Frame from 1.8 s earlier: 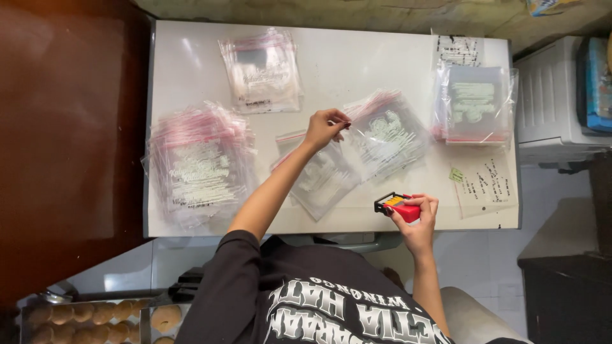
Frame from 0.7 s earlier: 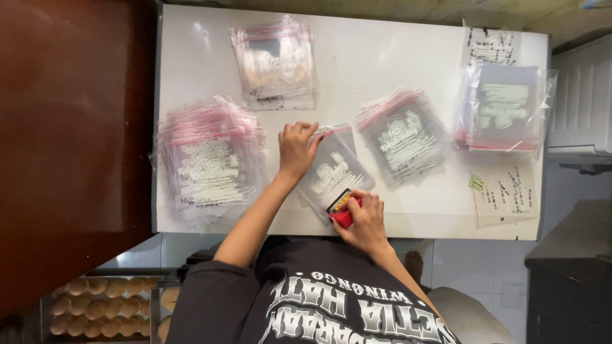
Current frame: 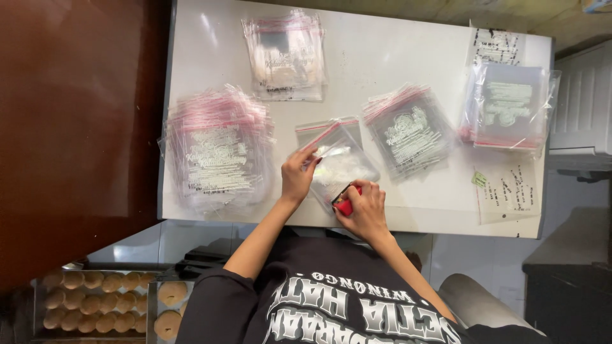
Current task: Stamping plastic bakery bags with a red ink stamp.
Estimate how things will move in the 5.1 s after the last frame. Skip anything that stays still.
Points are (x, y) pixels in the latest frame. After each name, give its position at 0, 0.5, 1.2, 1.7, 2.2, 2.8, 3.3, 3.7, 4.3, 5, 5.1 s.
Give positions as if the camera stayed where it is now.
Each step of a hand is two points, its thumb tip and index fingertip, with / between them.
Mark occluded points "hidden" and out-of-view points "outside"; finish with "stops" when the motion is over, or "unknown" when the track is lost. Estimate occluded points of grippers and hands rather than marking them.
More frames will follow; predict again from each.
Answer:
red ink stamp: (345, 201) (379, 202) (400, 206) (400, 203) (343, 204) (338, 198) (385, 205) (421, 207) (425, 199) (409, 163) (403, 151)
clear bag with red strip: (337, 167) (340, 167) (412, 139) (416, 132) (416, 132) (416, 132) (416, 132) hidden hidden hidden hidden
clear bag with red strip: hidden hidden (344, 170) (344, 170) (344, 170) (341, 164) (349, 170) (418, 138) (431, 135) (416, 131) (416, 131)
left hand: (317, 160)/(316, 146) (319, 146)/(324, 140) (387, 106)/(391, 101) (397, 109)/(391, 89) (313, 154)/(308, 140) (317, 152)/(318, 147) (330, 156)/(338, 142) (371, 108)/(383, 103) (411, 108)/(405, 96) (334, 142)/(331, 123) (332, 144)/(332, 129)
right hand: (336, 210)/(344, 196) (368, 211)/(380, 199) (392, 212)/(406, 203) (391, 209)/(404, 199) (332, 212)/(344, 199) (330, 210)/(338, 194) (375, 213)/(390, 203) (411, 210)/(429, 204) (416, 204)/(435, 198) (416, 171)/(421, 160) (414, 154)/(417, 145)

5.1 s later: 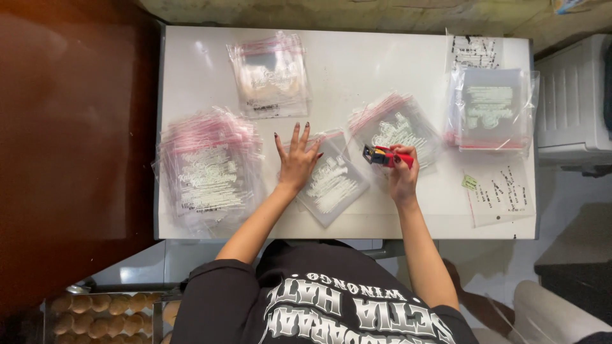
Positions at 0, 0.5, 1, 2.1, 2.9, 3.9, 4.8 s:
red ink stamp: (387, 158) (391, 147) (339, 206) (387, 208) (407, 211) (330, 209) (352, 214)
clear bag with red strip: (327, 182) (327, 182) (327, 182) (334, 182) (404, 141) (391, 137) (391, 137)
left hand: (320, 155)/(320, 141) (315, 166)/(313, 146) (315, 168)/(310, 150) (321, 157)/(321, 142) (378, 124)/(367, 113) (303, 170)/(303, 158) (301, 162)/(306, 157)
right hand: (397, 160)/(400, 151) (401, 148)/(406, 140) (328, 213)/(337, 202) (380, 212)/(395, 205) (401, 213)/(416, 209) (322, 216)/(329, 204) (345, 224)/(354, 208)

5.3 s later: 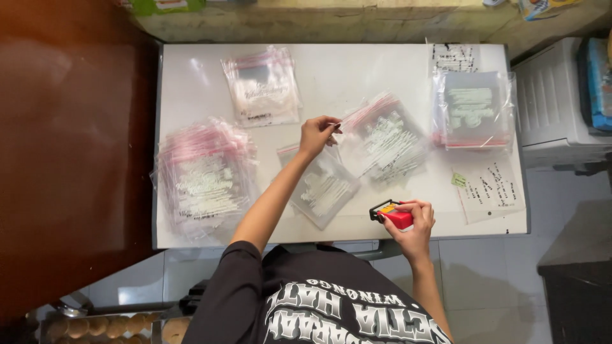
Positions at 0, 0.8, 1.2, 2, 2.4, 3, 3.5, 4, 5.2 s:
red ink stamp: (392, 215) (387, 212) (332, 212) (321, 214) (365, 218) (396, 216) (387, 213) (325, 213) (387, 213)
clear bag with red strip: (319, 186) (319, 186) (319, 186) (315, 179) (316, 181) (390, 140) (390, 139) (385, 134) (385, 134)
left hand: (334, 125)/(339, 122) (368, 131)/(362, 117) (294, 172)/(289, 155) (299, 179)/(296, 167) (297, 166)/(302, 159) (363, 120)/(365, 115) (363, 129)/(349, 114) (293, 179)/(281, 164) (296, 154)/(295, 150)
right hand: (385, 220)/(398, 209) (380, 217)/(391, 206) (325, 224)/(333, 210) (315, 223)/(319, 209) (358, 224)/(370, 215) (389, 221)/(403, 214) (381, 218)/(394, 210) (318, 220)/(324, 206) (381, 218)/(393, 209)

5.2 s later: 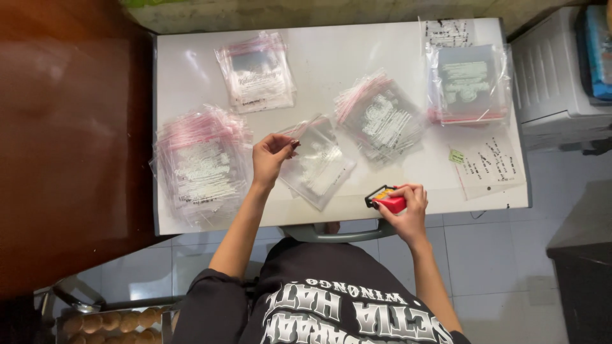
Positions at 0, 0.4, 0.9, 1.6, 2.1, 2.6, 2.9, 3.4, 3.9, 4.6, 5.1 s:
red ink stamp: (386, 200) (385, 207) (381, 204) (320, 195) (313, 196) (325, 194) (359, 197) (372, 195) (382, 189) (376, 183) (376, 183)
bundle of printed plastic bags: (381, 118) (381, 118) (381, 118) (381, 118) (381, 118) (381, 118) (381, 118) (381, 118) (381, 118) (381, 118) (379, 131)
clear bag with red strip: (318, 166) (377, 125) (378, 122) (377, 121) (377, 121) (377, 121) (377, 121) (377, 121) hidden hidden hidden
clear bag with red strip: hidden (312, 168) (312, 168) (312, 168) (309, 165) (307, 166) (306, 167) (316, 168) (384, 122) (381, 121) hidden
left hand: (292, 144)/(292, 141) (328, 115)/(328, 112) (350, 111)/(345, 110) (286, 163)/(279, 149) (289, 169)/(286, 155) (288, 169)/(286, 158) (289, 169)/(288, 158) (308, 141)/(313, 137) (351, 102)/(348, 100) (352, 145)/(343, 141) (368, 129)/(345, 122)
right hand: (380, 205)/(393, 196) (380, 213)/(392, 204) (375, 211)/(387, 202) (316, 206)/(321, 195) (310, 205)/(313, 192) (321, 204)/(328, 191) (355, 204)/(366, 194) (368, 201)/(380, 192) (377, 196)/(388, 186) (395, 134)/(409, 112) (383, 127)/(408, 120)

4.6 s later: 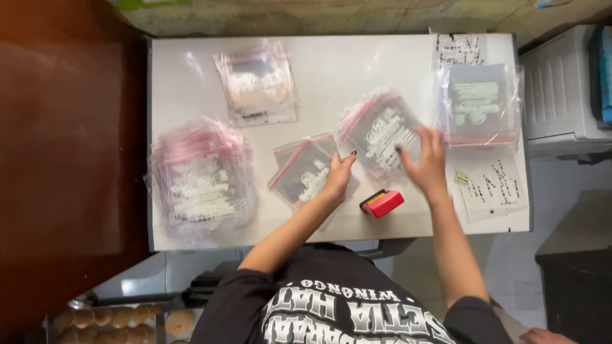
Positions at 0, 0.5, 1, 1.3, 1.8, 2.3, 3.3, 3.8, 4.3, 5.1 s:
bundle of printed plastic bags: (382, 136) (381, 144) (364, 142) (323, 167) (312, 171) (306, 178) (209, 178) (209, 176) (199, 174) (199, 174)
left hand: (353, 157)/(344, 152) (370, 143)/(347, 133) (346, 154)/(317, 130) (301, 174)/(306, 170) (288, 173)/(284, 166) (286, 174)/(282, 168) (183, 180)/(153, 171) (184, 178)/(151, 162) (239, 193)/(227, 171) (302, 174)/(295, 161)
right hand: (398, 151)/(413, 129) (386, 140)/(411, 134) (375, 155)/(372, 134) (340, 160)/(340, 140) (330, 176)/(331, 173) (327, 173)/(327, 168) (232, 180)/(247, 147) (238, 177)/(251, 141) (337, 204)/(358, 167) (365, 209)/(382, 185)

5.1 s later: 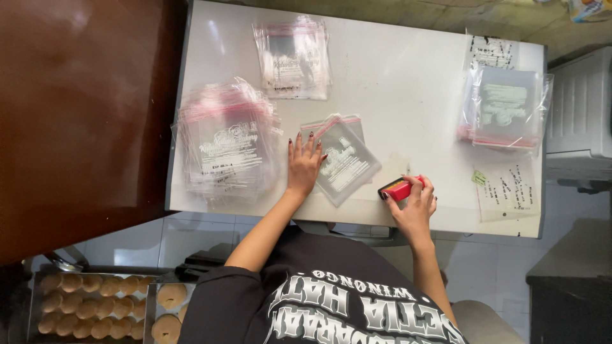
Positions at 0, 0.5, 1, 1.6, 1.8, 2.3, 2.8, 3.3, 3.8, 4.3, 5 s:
red ink stamp: (399, 189) (398, 188) (398, 187) (395, 186) (382, 181) (345, 177) (360, 175) (435, 206) (437, 214) (360, 186) (347, 182)
clear bag with red strip: (339, 161) (339, 161) (338, 163) (337, 163) (337, 162) (336, 157) (337, 160) (396, 162) (413, 153) stops
left hand: (325, 157)/(320, 143) (324, 155)/(314, 138) (323, 157)/(322, 135) (313, 144)/(315, 136) (312, 142)/(314, 135) (313, 143)/(312, 135) (314, 142)/(321, 134) (390, 138)/(389, 134) (410, 128)/(409, 114) (317, 143)/(311, 126) (323, 150)/(318, 135)
right hand: (386, 198)/(406, 177) (385, 196)/(405, 175) (384, 196)/(403, 175) (386, 191)/(404, 175) (374, 187)/(391, 170) (334, 188)/(345, 169) (349, 188)/(365, 169) (428, 209)/(450, 203) (428, 217)/(449, 212) (348, 196)/(364, 180) (333, 190)/(346, 174)

